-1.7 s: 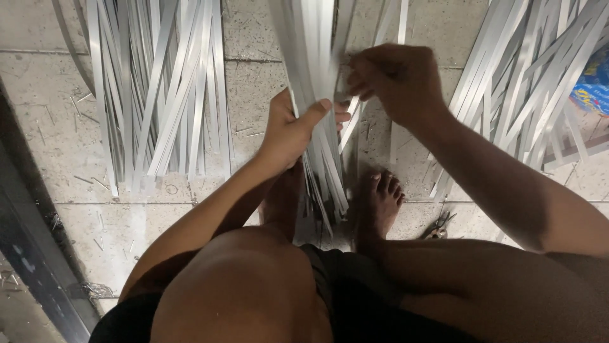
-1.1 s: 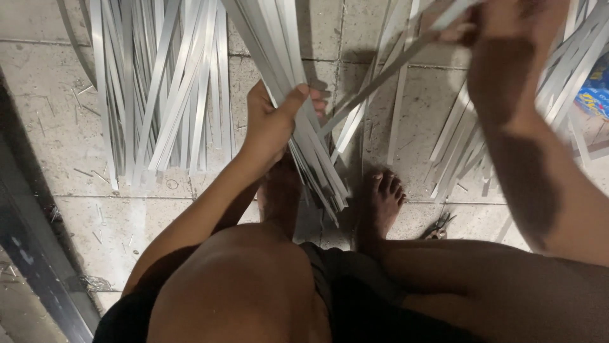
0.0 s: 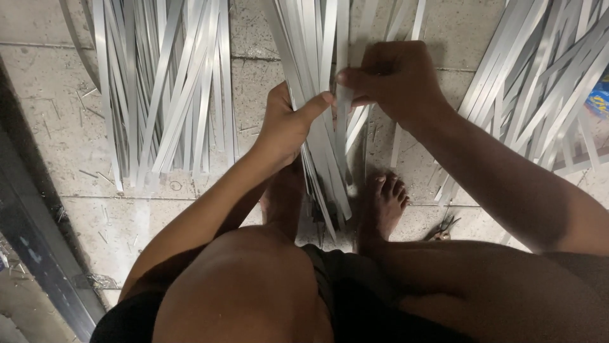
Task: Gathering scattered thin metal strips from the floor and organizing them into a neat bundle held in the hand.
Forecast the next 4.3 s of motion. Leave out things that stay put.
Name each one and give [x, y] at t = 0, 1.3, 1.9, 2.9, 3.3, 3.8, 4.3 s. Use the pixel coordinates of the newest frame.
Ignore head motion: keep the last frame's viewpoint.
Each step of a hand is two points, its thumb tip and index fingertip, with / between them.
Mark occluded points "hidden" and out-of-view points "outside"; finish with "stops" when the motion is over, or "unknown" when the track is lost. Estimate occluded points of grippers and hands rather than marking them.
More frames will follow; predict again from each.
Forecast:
bundle of thin metal strips: [310, 86] [309, 84] [306, 88] [232, 77] [289, 79] [303, 82] [322, 85]
thin metal strip: hidden [338, 97] [350, 66] [403, 82] hidden hidden hidden
left hand: [333, 94]/[332, 94] [337, 99]/[327, 88] [333, 97]/[323, 100] [266, 71]/[228, 49] [321, 85]/[315, 77] [329, 80]/[324, 75] [351, 96]/[340, 82]
right hand: [339, 78]/[351, 79] [336, 105]/[342, 103] [363, 69]/[360, 65] [413, 43]/[420, 44] [372, 51]/[368, 41] [379, 43]/[378, 60] [349, 76]/[354, 81]

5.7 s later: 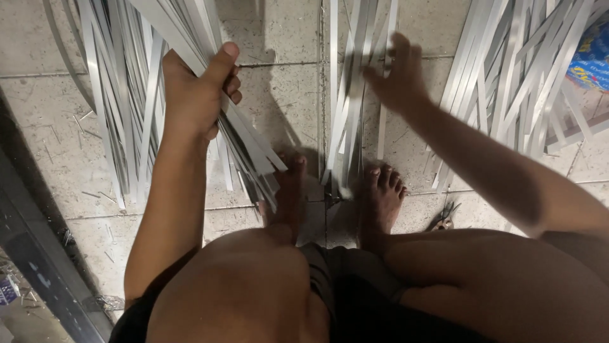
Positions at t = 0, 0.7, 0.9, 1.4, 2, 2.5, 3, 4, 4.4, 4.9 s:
bundle of thin metal strips: [209, 67] [326, 62] [297, 52] [308, 76] [303, 75] [149, 58] [276, 72] [263, 69] [289, 79] [286, 78]
small pile of metal strips: [347, 95] [350, 83] [332, 48] stops
thin metal strip: hidden hidden hidden [334, 59] [345, 61] [367, 51] hidden hidden hidden hidden
thin metal strip: hidden hidden hidden hidden hidden hidden [312, 66] [357, 38] hidden hidden
left hand: [235, 45]/[202, 58] [345, 58]/[340, 57] [320, 47]/[316, 53] [336, 68]/[327, 69] [333, 79]/[325, 76] [227, 60]/[215, 61] [309, 84]/[303, 73] [296, 70]/[291, 61] [296, 75]/[289, 70] [299, 68]/[284, 70]
right hand: [364, 69]/[384, 42] [346, 75]/[369, 42] [353, 74]/[369, 41] [322, 58]/[331, 75] [326, 59]/[349, 83] outside [304, 64]/[313, 77] [364, 11]/[366, 29] [309, 53]/[308, 43] [315, 88]/[311, 66]

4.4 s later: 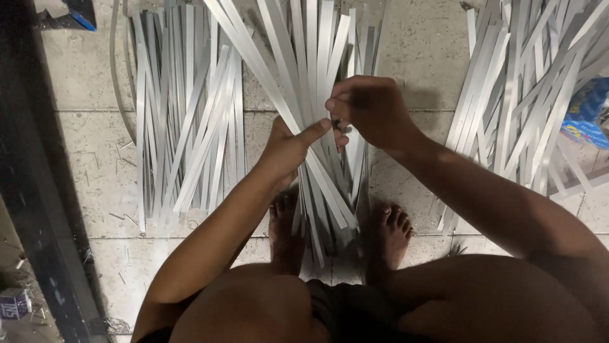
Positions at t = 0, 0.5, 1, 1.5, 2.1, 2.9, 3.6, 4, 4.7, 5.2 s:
bundle of thin metal strips: [307, 124] [305, 123] [287, 128] [283, 129] [295, 126] [296, 132] [300, 131] [309, 133] [298, 128] [300, 133]
left hand: [315, 122]/[308, 116] [318, 116]/[304, 116] [306, 112]/[300, 110] [306, 111]/[308, 114] [315, 117]/[273, 120] [316, 122]/[265, 126] [318, 125]/[317, 123] [320, 132]/[293, 130] [317, 122]/[320, 127] [320, 127]/[320, 116]
right hand: [327, 106]/[327, 98] [331, 133]/[328, 115] [365, 112]/[365, 110] [349, 116]/[353, 112] [355, 93]/[359, 108] [368, 92]/[373, 101] [344, 109]/[353, 87] [330, 115]/[339, 129] [349, 108]/[364, 67] [332, 113]/[341, 124]

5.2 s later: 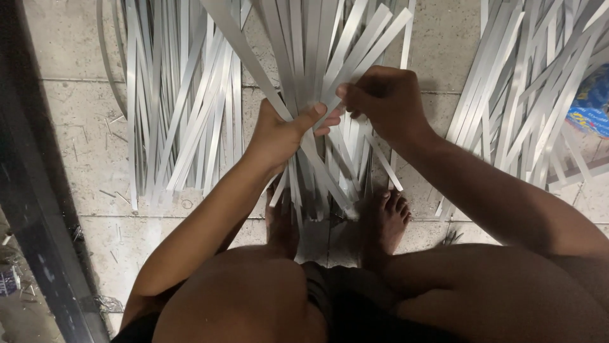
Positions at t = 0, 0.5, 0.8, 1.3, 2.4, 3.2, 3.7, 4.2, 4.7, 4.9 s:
bundle of thin metal strips: [303, 110] [190, 109] [146, 164] [117, 231] [184, 107] [281, 104] [302, 107] [270, 112] [205, 102] [234, 103]
small pile of metal strips: [360, 124] [360, 124] [360, 124] [343, 124] [349, 99] [368, 98] [358, 94] stops
thin metal strip: [343, 93] [391, 82] [391, 95] hidden hidden hidden hidden hidden hidden hidden
thin metal strip: hidden hidden hidden hidden hidden hidden [336, 85] [387, 66] [455, 74] hidden
left hand: [324, 103]/[324, 92] [209, 83]/[212, 83] [161, 140]/[158, 133] [111, 206]/[117, 205] [198, 77]/[201, 67] [300, 97]/[303, 94] [338, 89]/[307, 89] [289, 87]/[289, 86] [215, 72]/[210, 72] [248, 78]/[235, 69]
right hand: [337, 89]/[345, 101] [397, 43]/[391, 51] [370, 83]/[396, 46] [286, 99]/[333, 42] [354, 70]/[378, 30] [368, 66]/[385, 27] [330, 92]/[329, 108] [396, 45]/[388, 58] [407, 5]/[398, 14] [385, 33]/[381, 32]

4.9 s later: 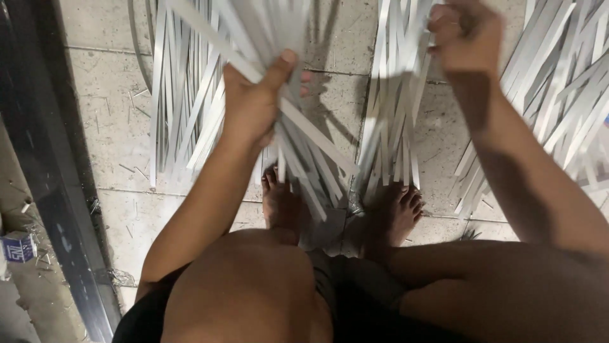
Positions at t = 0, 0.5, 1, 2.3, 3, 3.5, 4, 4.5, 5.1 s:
bundle of thin metal strips: [273, 81] [307, 69] [298, 69] [312, 87] [344, 106] [339, 107] [283, 94] [306, 104] [324, 104]
thin metal strip: hidden [333, 123] [342, 100] [352, 110] hidden hidden hidden hidden hidden
thin metal strip: hidden hidden hidden hidden [371, 89] [383, 84] [530, 71] [415, 56] hidden
left hand: [293, 55]/[277, 45] [316, 46]/[316, 57] [329, 55]/[317, 58] [342, 71]/[336, 75] [367, 104]/[356, 110] [361, 102]/[360, 97] [303, 77]/[275, 86] [328, 91]/[332, 93] [343, 90]/[342, 81]
right hand: [435, 17]/[430, 15] [335, 137]/[340, 136] [345, 116]/[351, 135] [361, 118]/[355, 119] [358, 91]/[360, 104] [374, 87]/[362, 86] outside [410, 57]/[415, 54] [365, 82]/[363, 94]

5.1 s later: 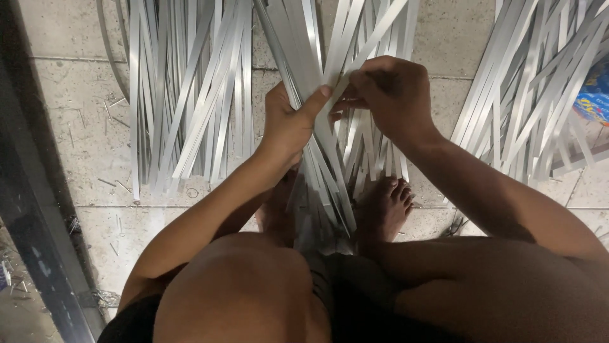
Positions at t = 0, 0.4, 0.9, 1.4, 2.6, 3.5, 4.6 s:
bundle of thin metal strips: [309, 100] [281, 96] [305, 98] [290, 93] [315, 94] [338, 88] [333, 85]
thin metal strip: [354, 69] [416, 57] hidden hidden hidden hidden hidden
left hand: [329, 85]/[326, 76] [298, 77]/[296, 78] [328, 85]/[326, 86] [311, 76]/[308, 74] [336, 83]/[338, 71] [353, 115]/[349, 83] [359, 90]/[354, 77]
right hand: [349, 75]/[349, 87] outside [371, 57]/[363, 58] outside [378, 48]/[370, 66] [319, 77]/[322, 90] [346, 73]/[352, 89]

